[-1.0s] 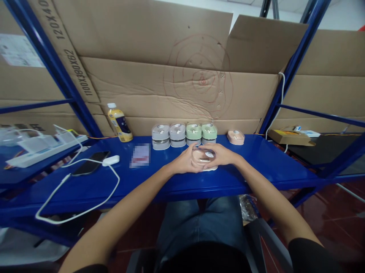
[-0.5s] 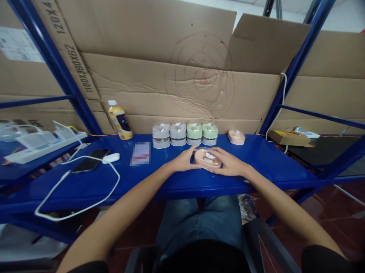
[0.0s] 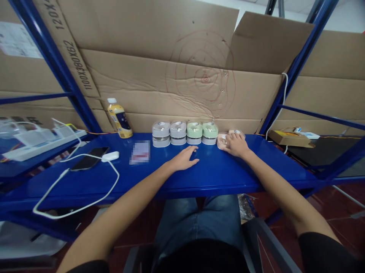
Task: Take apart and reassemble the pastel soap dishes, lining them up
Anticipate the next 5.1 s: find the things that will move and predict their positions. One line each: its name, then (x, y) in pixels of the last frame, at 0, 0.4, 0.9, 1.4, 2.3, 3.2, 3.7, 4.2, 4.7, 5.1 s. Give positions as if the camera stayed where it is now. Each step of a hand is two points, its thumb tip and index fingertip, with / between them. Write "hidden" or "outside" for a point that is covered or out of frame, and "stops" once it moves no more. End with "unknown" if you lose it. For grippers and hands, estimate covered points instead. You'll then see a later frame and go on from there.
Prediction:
green soap dish: (210, 130) (210, 130) (214, 125) (200, 154) (195, 140) (201, 153) (203, 154) (208, 158) (260, 145) (248, 136)
pale green soap dish base: hidden hidden hidden (199, 162) (204, 159) (204, 159) (209, 164) hidden hidden hidden
clear soap dish lid: hidden hidden hidden (200, 150) (221, 134) (202, 149) (203, 151) hidden hidden hidden
left hand: (199, 160)/(199, 149) (199, 160)/(199, 150) (199, 156)/(197, 145) (196, 164)/(196, 143) (188, 142)/(189, 144) (200, 165)/(196, 139) (200, 168)/(200, 139) (200, 166)/(199, 143) (199, 161)/(199, 147) (199, 161)/(199, 148)
right hand: (222, 148)/(226, 138) (215, 133)/(221, 127) (213, 128)/(222, 124) (210, 162)/(200, 146) (218, 136)/(217, 132) (202, 163)/(196, 144) (203, 164)/(196, 147) (209, 171)/(206, 148) (257, 148)/(266, 141) (249, 135)/(255, 132)

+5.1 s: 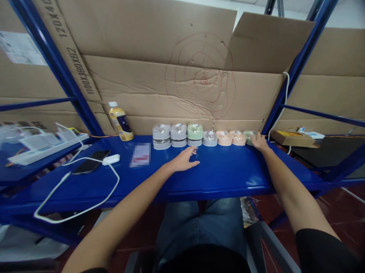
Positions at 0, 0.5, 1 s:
grey soap dish: (210, 139) (209, 139) (211, 154)
right hand: (251, 136)/(256, 133) (204, 149)/(205, 135) (205, 162)/(207, 147)

